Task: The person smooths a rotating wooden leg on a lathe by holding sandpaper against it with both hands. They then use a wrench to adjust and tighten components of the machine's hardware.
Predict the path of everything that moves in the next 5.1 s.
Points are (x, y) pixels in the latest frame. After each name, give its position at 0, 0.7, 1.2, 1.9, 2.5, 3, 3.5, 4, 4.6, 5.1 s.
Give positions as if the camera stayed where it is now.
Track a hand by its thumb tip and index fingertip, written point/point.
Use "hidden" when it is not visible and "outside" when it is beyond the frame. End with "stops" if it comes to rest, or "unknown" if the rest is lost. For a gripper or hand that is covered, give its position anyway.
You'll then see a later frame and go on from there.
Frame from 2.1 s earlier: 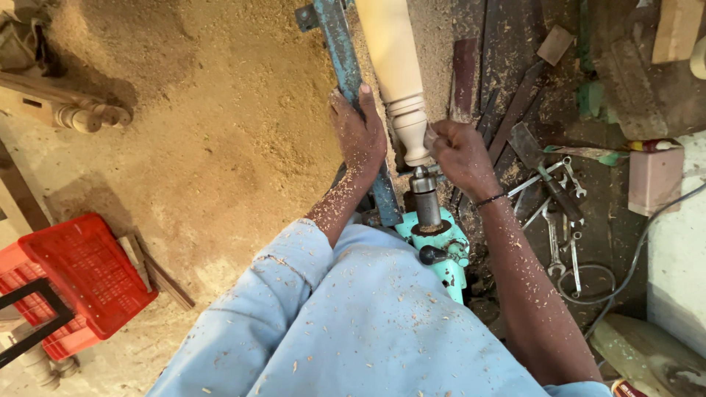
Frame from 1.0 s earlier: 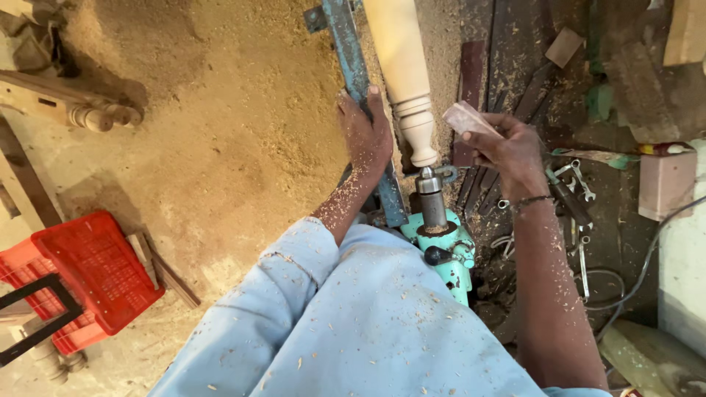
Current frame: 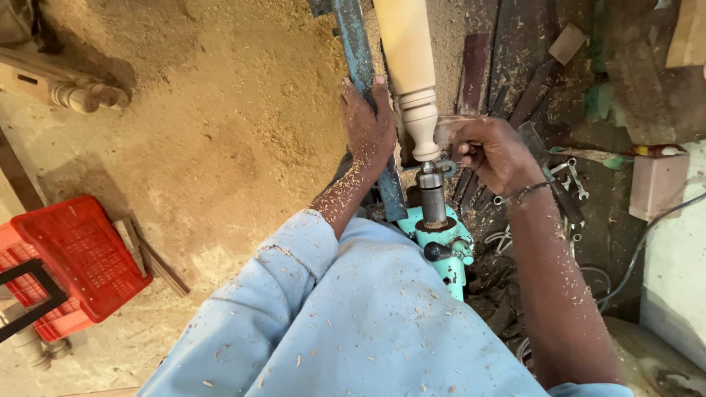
folded sandpaper piece: (450, 130) (449, 134) (447, 135) (454, 136) (452, 133) (643, 73) (445, 133) (432, 136) (430, 142) (433, 142)
left hand: (383, 81)/(346, 80) (384, 81)/(344, 82) (385, 81)/(345, 82) (386, 83)/(347, 81) (384, 82)/(343, 81) (388, 97)/(346, 90) (387, 84)/(349, 83) stops
right hand: (452, 133)/(443, 132) (446, 136)/(436, 138) (444, 137)/(440, 144) (455, 140)/(450, 123) (458, 137)/(447, 127) (549, 128)/(534, 107) (436, 136)/(444, 129) (411, 145)/(445, 130) (417, 145)/(441, 134) (427, 149)/(446, 131)

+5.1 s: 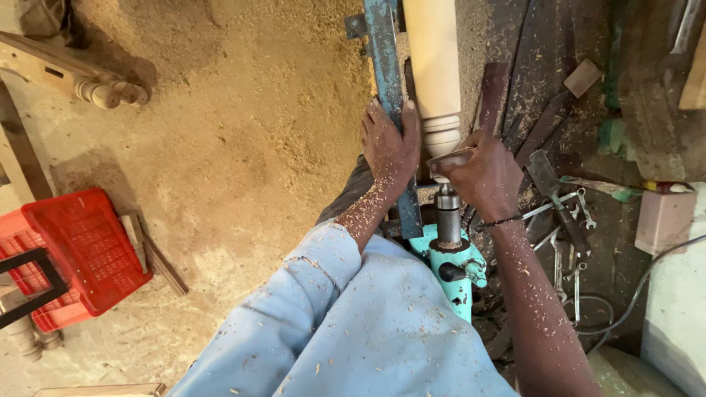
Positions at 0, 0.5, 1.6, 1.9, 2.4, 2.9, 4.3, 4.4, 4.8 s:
folded sandpaper piece: (450, 160) (488, 159) (465, 148) (464, 144) (475, 124) (462, 138) (467, 131) stops
right hand: (444, 166)/(463, 151) (471, 163)/(486, 163) (447, 158)/(477, 148) (445, 146)/(479, 135) (459, 124)/(477, 120) (444, 139)/(466, 131) (474, 136)/(466, 104) (474, 142)/(466, 109) (475, 153)/(466, 119)

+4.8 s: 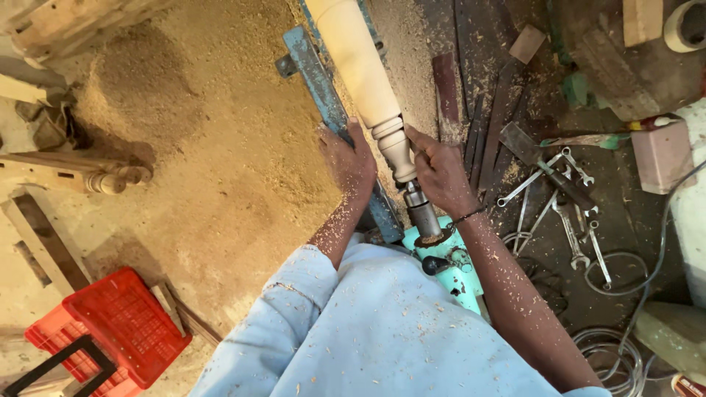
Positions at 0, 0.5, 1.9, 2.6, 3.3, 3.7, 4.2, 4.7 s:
folded sandpaper piece: (409, 139) (416, 162) (417, 160) (433, 143) (464, 163) (475, 160) (452, 179) (430, 180)
right hand: (425, 156)/(408, 127) (429, 179)/(420, 171) (431, 170)/(419, 162) (447, 146)/(439, 144) (477, 177)/(462, 160) (480, 156)/(469, 158) (448, 165)/(450, 164) (428, 162)/(421, 169)

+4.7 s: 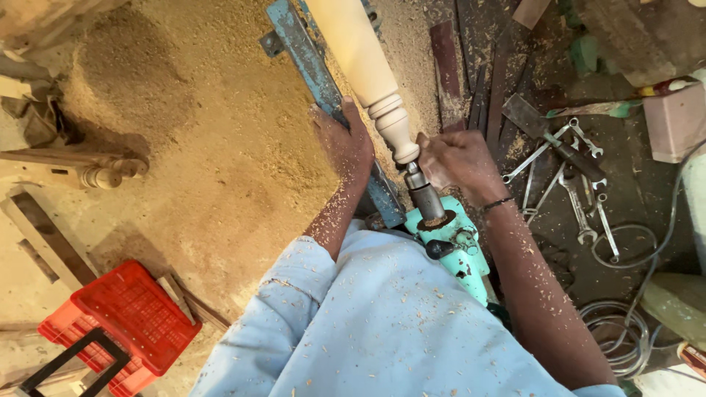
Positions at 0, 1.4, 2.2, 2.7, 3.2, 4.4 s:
folded sandpaper piece: (432, 163) (427, 158) (420, 147) (409, 147) (419, 142) (423, 148)
right hand: (429, 145)/(423, 152) (426, 147)/(422, 155) (421, 142)/(416, 141) (434, 159)/(411, 139) (442, 166)/(415, 144) (441, 164)/(420, 150)

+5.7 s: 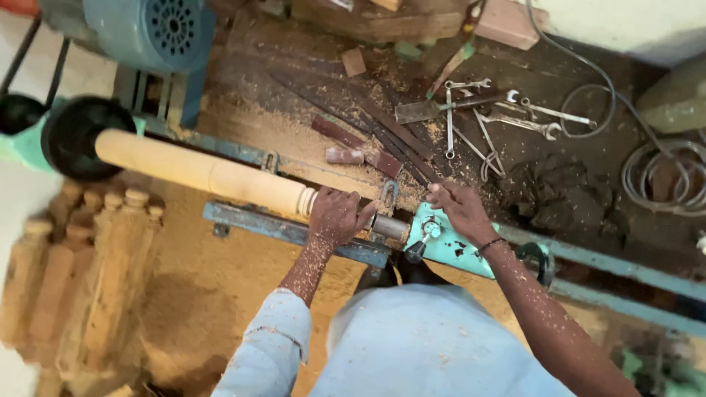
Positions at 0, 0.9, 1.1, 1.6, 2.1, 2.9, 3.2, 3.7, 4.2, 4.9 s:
pale turned wooden leg: (226, 178) (603, 279) (603, 279) (603, 279) (603, 279) (433, 193) (304, 111) (292, 76) (303, 64) (300, 66)
left hand: (375, 205)/(353, 209) outside outside unknown
right hand: (435, 192)/(432, 196) outside outside unknown

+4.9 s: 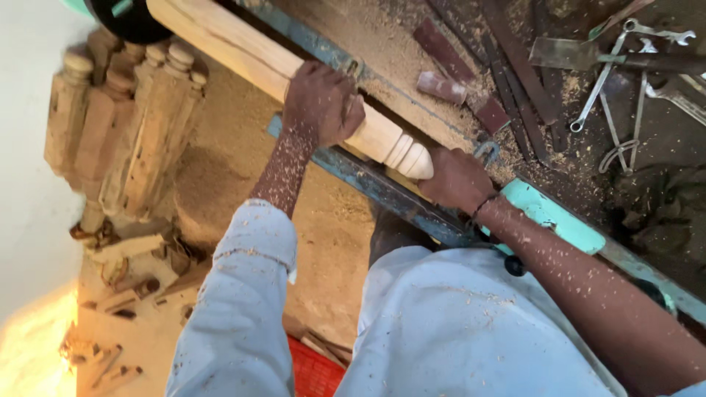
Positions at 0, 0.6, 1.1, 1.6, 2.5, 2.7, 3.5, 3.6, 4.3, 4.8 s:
pale turned wooden leg: (286, 77) (303, 88) (318, 116) (320, 125) (291, 131) (292, 122) (279, 142) (283, 139) (288, 132) (290, 128)
left hand: (358, 99)/(344, 92) (338, 88)/(332, 61) (365, 108)/(339, 100) (431, 194)/(453, 158) (333, 108)/(332, 92) (325, 151)/(323, 139) (330, 131)/(303, 127) (331, 131)/(304, 128) (334, 126)/(307, 122) (336, 123)/(310, 118)
right hand: (420, 183)/(428, 168) (418, 175)/(433, 146) (453, 191)/(467, 140) (563, 184)/(574, 184) (395, 188)/(425, 161) (408, 183)/(431, 145) (395, 173)/(419, 133) (397, 172)/(425, 140) (397, 171)/(427, 145) (398, 171)/(430, 149)

